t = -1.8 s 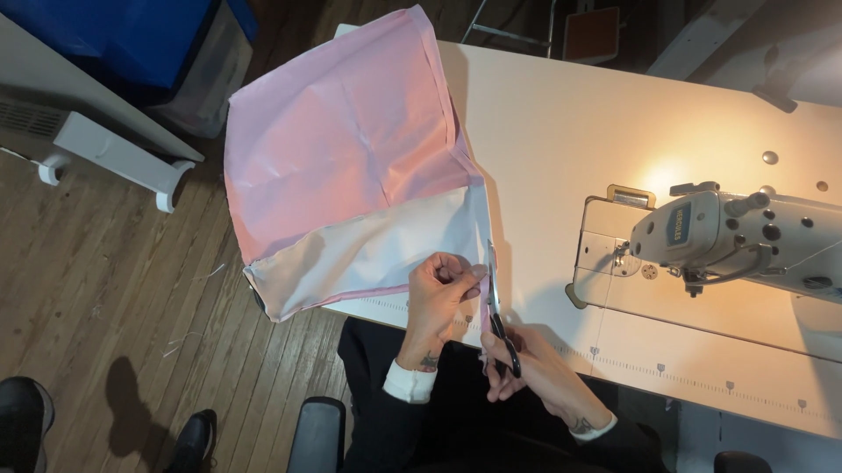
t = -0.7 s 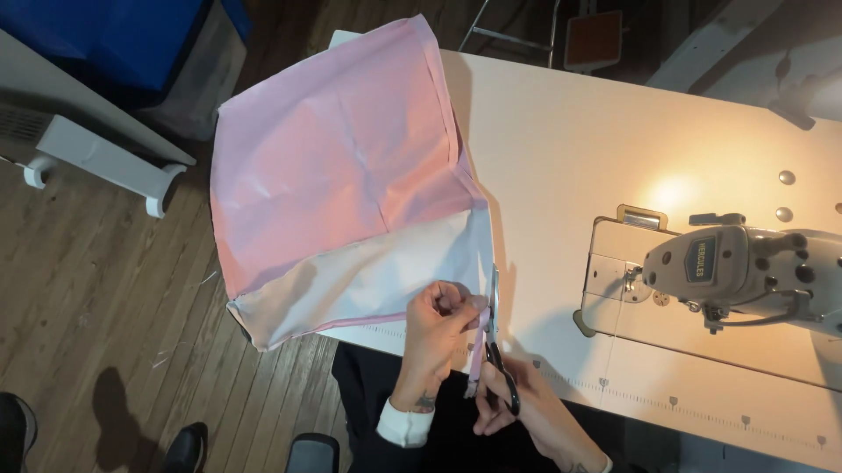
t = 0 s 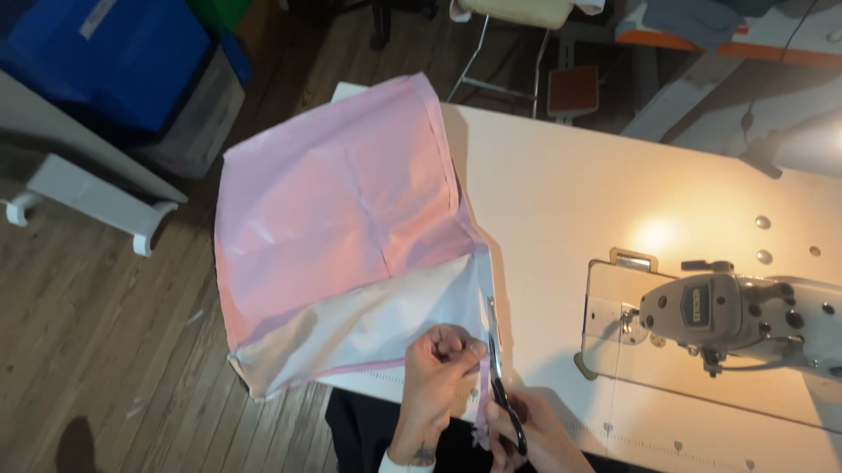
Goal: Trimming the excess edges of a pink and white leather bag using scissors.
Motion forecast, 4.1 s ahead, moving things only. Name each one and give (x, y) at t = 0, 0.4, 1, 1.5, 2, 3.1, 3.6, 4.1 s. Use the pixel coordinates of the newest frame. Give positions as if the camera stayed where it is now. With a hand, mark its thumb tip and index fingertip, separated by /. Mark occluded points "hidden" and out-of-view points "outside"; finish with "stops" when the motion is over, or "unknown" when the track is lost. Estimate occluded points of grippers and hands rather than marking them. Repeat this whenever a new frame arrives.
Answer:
pink and white leather bag: (353, 243) (341, 230) (343, 246) (342, 231) (339, 243) (340, 269) (302, 318) (302, 318)
black-handled scissors: (497, 374) (499, 362) (500, 339) (508, 327) (499, 324) (578, 353) hidden hidden
left hand: (479, 344)/(457, 346) (483, 339)/(460, 340) (482, 353)/(462, 352) (483, 355)/(471, 349) (481, 377)/(465, 367) (440, 315)/(428, 275) (480, 410)/outside (496, 298)/(436, 253)
right hand: (488, 401)/(485, 414) (491, 387)/(490, 405) (491, 360)/(490, 377) (494, 354)/(496, 365) (489, 350)/(494, 364) (553, 382)/(556, 388) unknown

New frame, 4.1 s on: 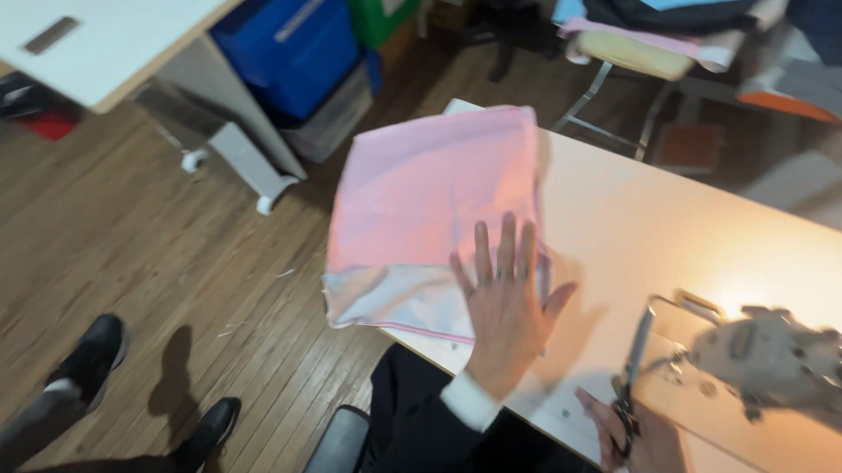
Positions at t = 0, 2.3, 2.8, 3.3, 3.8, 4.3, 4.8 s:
pink and white leather bag: (437, 223) (453, 36) (496, 172) (524, 211) (533, 220) (543, 215) (555, 215)
black-handled scissors: hidden hidden hidden hidden (614, 447) (564, 415) (595, 392)
left hand: (572, 284)/(532, 229) outside (410, 248)/(418, 247) (458, 309)/(456, 266) (469, 311)/(484, 294) (481, 316)/(483, 313) (541, 342)/(550, 338)

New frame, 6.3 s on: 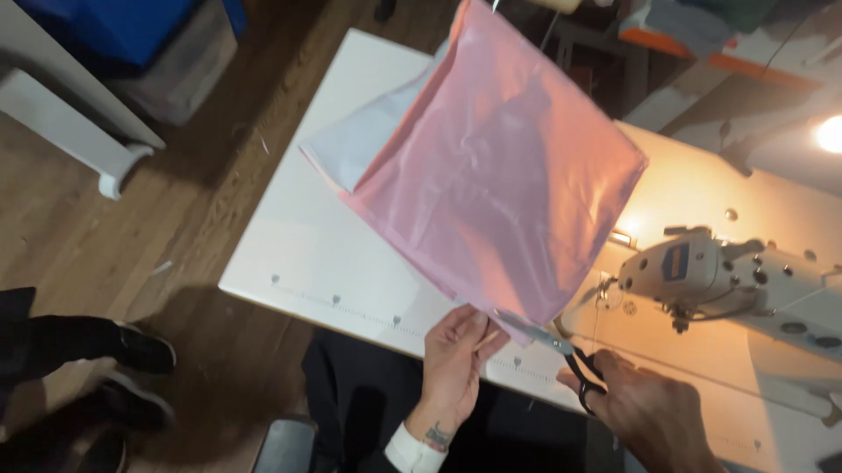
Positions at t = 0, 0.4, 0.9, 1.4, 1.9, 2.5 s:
pink and white leather bag: (484, 171) (489, 186) (482, 181) (485, 185) stops
right hand: (565, 383)/(599, 366) (565, 382)/(604, 371) (568, 383)/(619, 367) (574, 381)/(614, 371) (580, 372)/(610, 350) (575, 371)/(606, 353)

